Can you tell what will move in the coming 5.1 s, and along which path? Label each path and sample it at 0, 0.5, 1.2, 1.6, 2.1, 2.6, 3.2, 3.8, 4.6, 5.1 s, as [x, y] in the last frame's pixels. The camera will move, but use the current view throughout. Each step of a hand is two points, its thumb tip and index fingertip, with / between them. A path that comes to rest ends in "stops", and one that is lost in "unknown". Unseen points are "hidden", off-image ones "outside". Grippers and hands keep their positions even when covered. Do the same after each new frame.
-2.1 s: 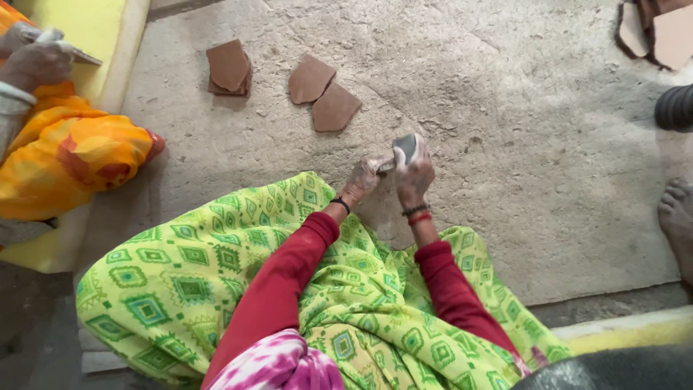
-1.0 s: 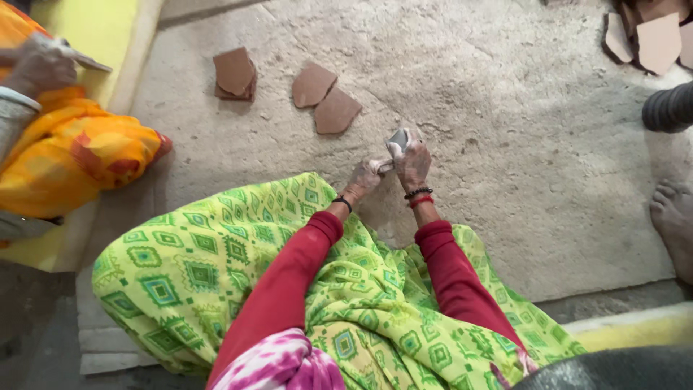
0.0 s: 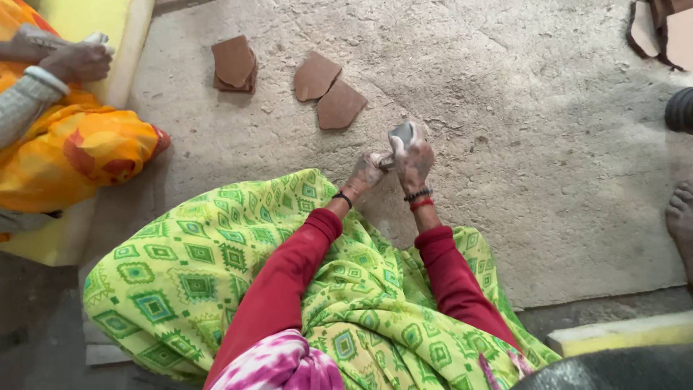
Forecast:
grey sanding block: [402, 134] [406, 134] [397, 131] [398, 134] [396, 137] [402, 141] [411, 152] [414, 155] [411, 151] [408, 149]
brown clay tile piece: [386, 161] [390, 158] [387, 154] [386, 150] [384, 150] [389, 156] [394, 162] [398, 169] [392, 164] [393, 161]
left hand: [395, 162]/[404, 155] [391, 157]/[405, 147] [393, 150]/[405, 149] [397, 148]/[397, 152] [397, 147]/[402, 150] [401, 150]/[400, 152] [397, 157]/[404, 151] [395, 165]/[403, 161] [392, 166]/[399, 155] [395, 158]/[402, 152]
right hand: [394, 135]/[413, 123] [397, 125]/[412, 118] [380, 128]/[396, 120] [383, 127]/[392, 128] [386, 125]/[402, 124] [384, 127]/[402, 131] [401, 134]/[413, 145] [407, 144]/[417, 153] [400, 151]/[422, 134] [398, 142]/[413, 124]

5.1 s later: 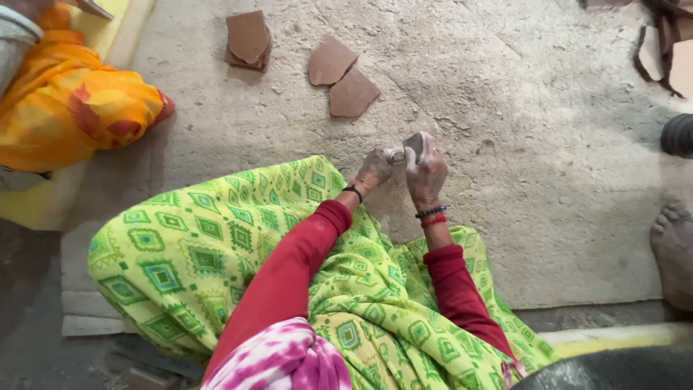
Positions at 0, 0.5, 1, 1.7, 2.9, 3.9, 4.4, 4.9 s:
grey sanding block: [415, 146] [440, 161] [413, 144] [430, 162] [435, 145] [438, 144] [433, 127] [452, 133]
brown clay tile piece: [396, 157] [403, 157] [395, 158] [400, 159] [415, 151] [422, 152] [419, 145] [416, 143]
left hand: [399, 154]/[406, 149] [396, 151]/[407, 147] [395, 158]/[406, 153] [393, 156]/[407, 148] [417, 151]/[417, 150] [424, 153]/[427, 146] [424, 143]/[420, 148] [417, 140]/[418, 136]
right hand: [406, 139]/[423, 122] [437, 145]/[454, 138] [406, 136]/[422, 129] [429, 140]/[443, 138] [426, 139]/[447, 130] [432, 144]/[449, 134] [426, 123]/[431, 110] [444, 126]/[467, 118]

